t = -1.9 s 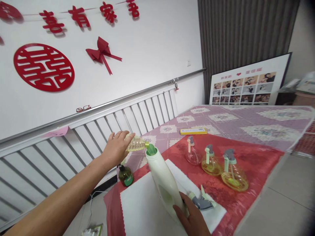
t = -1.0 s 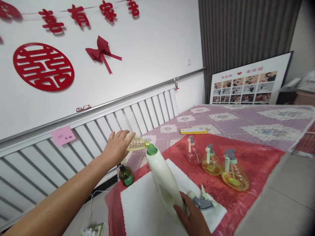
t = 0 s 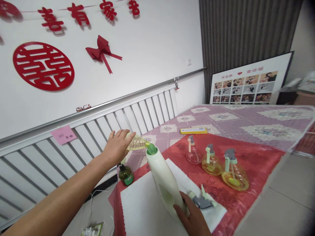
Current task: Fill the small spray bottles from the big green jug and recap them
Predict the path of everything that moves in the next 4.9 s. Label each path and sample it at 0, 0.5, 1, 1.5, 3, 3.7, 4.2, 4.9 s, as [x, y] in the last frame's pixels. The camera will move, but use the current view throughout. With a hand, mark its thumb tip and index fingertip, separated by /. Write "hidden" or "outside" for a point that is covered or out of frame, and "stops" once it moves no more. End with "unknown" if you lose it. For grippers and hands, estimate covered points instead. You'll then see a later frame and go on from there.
pale yellow ribbed bottle: [136, 143] [136, 143] [137, 143] [137, 142] [137, 141] [139, 141] [142, 140] [129, 150]
left hand: [125, 148]/[135, 133] [125, 148]/[135, 134] [125, 148]/[135, 133] [126, 147]/[135, 133] [125, 146]/[136, 132] [125, 140]/[140, 132] [128, 139]/[145, 133] [129, 157]/[127, 141]

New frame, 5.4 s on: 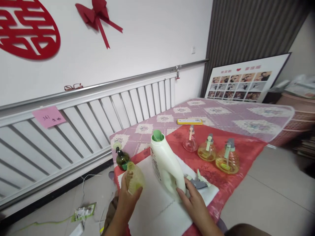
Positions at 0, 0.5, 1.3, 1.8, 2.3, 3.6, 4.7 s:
pale yellow ribbed bottle: [138, 165] [141, 191] [142, 191] stops
grey trigger spray head with tube: [198, 184] [198, 184] [194, 182] [213, 180] hidden [145, 161] [142, 172]
right hand: [178, 187]/[178, 177] [198, 188]/[197, 178] [200, 191]/[188, 175] [205, 186]/[208, 171] unknown

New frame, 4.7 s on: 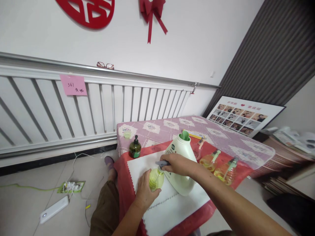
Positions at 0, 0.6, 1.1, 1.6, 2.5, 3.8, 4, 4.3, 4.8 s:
left hand: [157, 189]/[150, 170] [157, 189]/[150, 169] [157, 189]/[149, 169] [157, 189]/[150, 169] [157, 189]/[149, 170] [158, 185]/[150, 167] [159, 178]/[155, 165] [160, 174]/[157, 166] [159, 173]/[156, 164]
right hand: [164, 169]/[162, 166] [164, 171]/[163, 169] [164, 170]/[162, 168] [164, 170]/[160, 168] [163, 171]/[158, 167] [161, 174]/[159, 168] [162, 174]/[158, 168] [160, 173]/[157, 162] [165, 171]/[162, 163]

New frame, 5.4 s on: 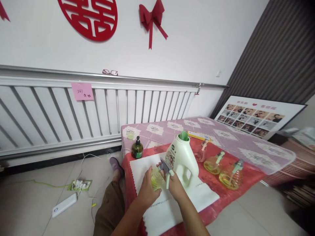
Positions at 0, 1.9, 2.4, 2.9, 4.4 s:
pale yellow ribbed bottle: [157, 180] [163, 192] [167, 200] [164, 196] [162, 197]
grey trigger spray head with tube: [166, 169] [196, 187] [189, 186] [178, 173] [182, 177]
left hand: [159, 188]/[152, 166] [158, 200]/[158, 186] [163, 212]/[158, 187] [165, 212]/[155, 185] [163, 211]/[153, 186]
right hand: [160, 170]/[157, 163] [181, 185]/[181, 179] [180, 179]/[179, 177] [179, 180]/[173, 172] [172, 178]/[168, 176]

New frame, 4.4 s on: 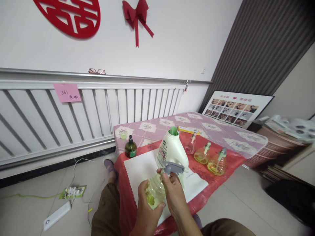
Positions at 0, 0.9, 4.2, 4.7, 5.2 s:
pale yellow ribbed bottle: [156, 191] [154, 185] [144, 147] stops
grey trigger spray head with tube: [173, 169] [165, 161] [145, 136] stops
yellow spray bottle with grey trigger: [217, 165] [217, 165] [220, 166] [225, 168] hidden
left hand: [158, 204]/[147, 181] [156, 194]/[144, 176] unknown
right hand: [163, 172]/[161, 170] [157, 173]/[158, 166] [225, 157]/[225, 154] [230, 161]/[229, 159] unknown

